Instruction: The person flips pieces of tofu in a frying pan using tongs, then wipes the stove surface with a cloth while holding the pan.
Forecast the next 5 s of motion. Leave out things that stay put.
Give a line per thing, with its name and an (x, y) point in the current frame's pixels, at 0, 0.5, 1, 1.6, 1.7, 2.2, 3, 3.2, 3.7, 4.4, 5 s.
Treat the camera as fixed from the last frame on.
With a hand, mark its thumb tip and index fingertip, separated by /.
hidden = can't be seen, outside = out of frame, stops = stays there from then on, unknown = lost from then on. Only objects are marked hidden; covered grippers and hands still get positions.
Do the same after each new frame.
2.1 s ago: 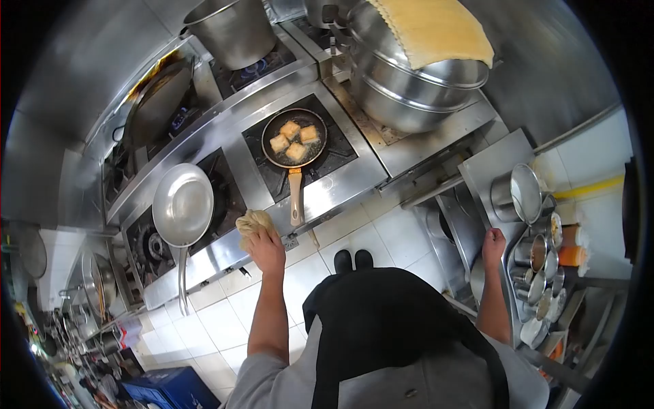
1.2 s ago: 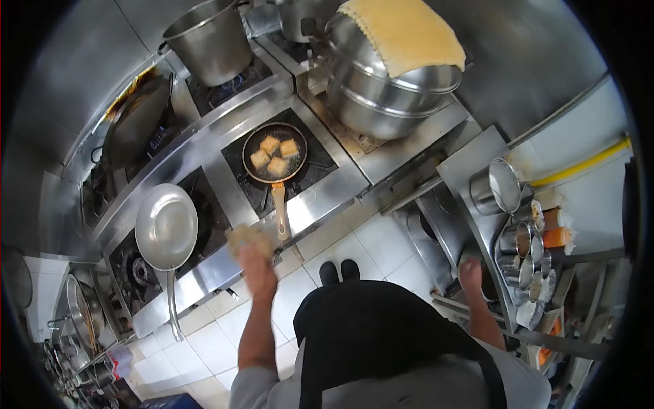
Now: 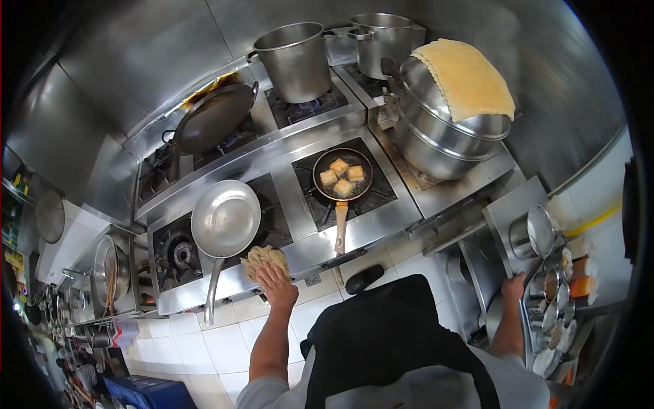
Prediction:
right hand: (512, 279)/(520, 273) (512, 279)/(520, 274) (512, 278)/(522, 271) (513, 279)/(520, 273) (513, 279)/(519, 274) (513, 279)/(521, 272) (399, 262)/(401, 261) (339, 250)/(345, 256) (376, 235)/(379, 233) (383, 245)/(389, 242) (416, 293)/(420, 291)

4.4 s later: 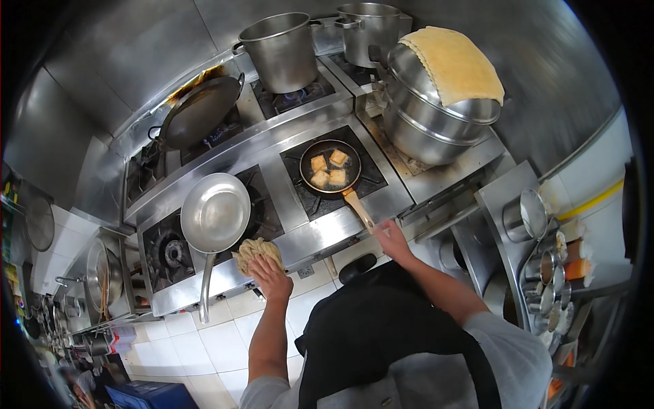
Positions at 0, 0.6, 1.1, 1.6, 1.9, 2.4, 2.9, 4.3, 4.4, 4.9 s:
right hand: (377, 231)/(382, 229) (412, 279)/(416, 277) (412, 281)/(416, 280) (411, 282)/(416, 280) (409, 280)/(414, 277) (411, 277)/(414, 275) (411, 275)/(415, 271) (412, 276)/(417, 271) (412, 276)/(416, 271) (384, 281)/(383, 275)

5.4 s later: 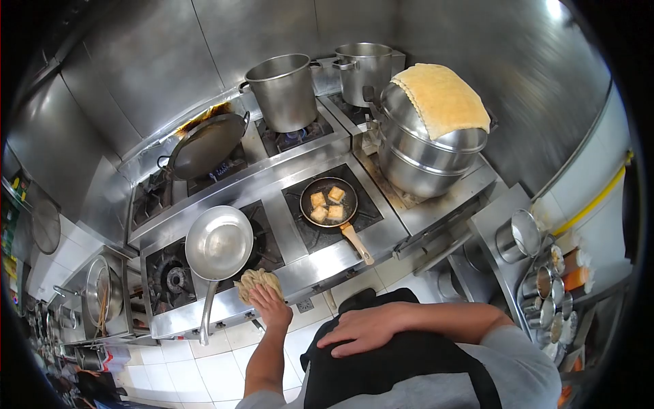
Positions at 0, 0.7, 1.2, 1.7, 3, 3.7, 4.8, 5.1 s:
right hand: (337, 352)/(324, 342) (379, 317)/(381, 315) (387, 317)/(390, 312) (365, 261)/(368, 257) (358, 266)/(361, 268) (369, 256)/(372, 258) (407, 301)/(410, 302) (403, 303)/(407, 303)

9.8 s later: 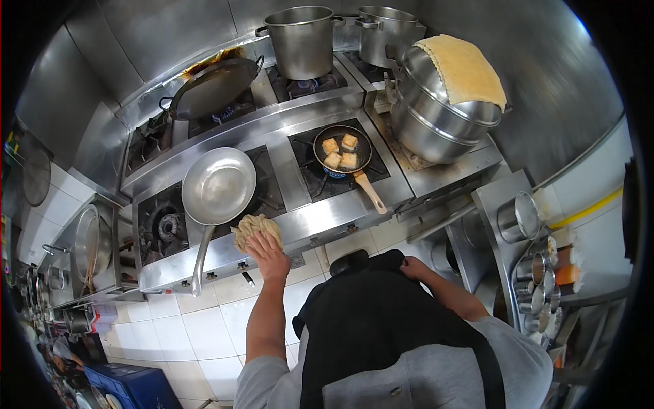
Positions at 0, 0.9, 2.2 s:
right hand: (400, 268)/(404, 267) (393, 257)/(398, 258) (382, 211)/(384, 217)

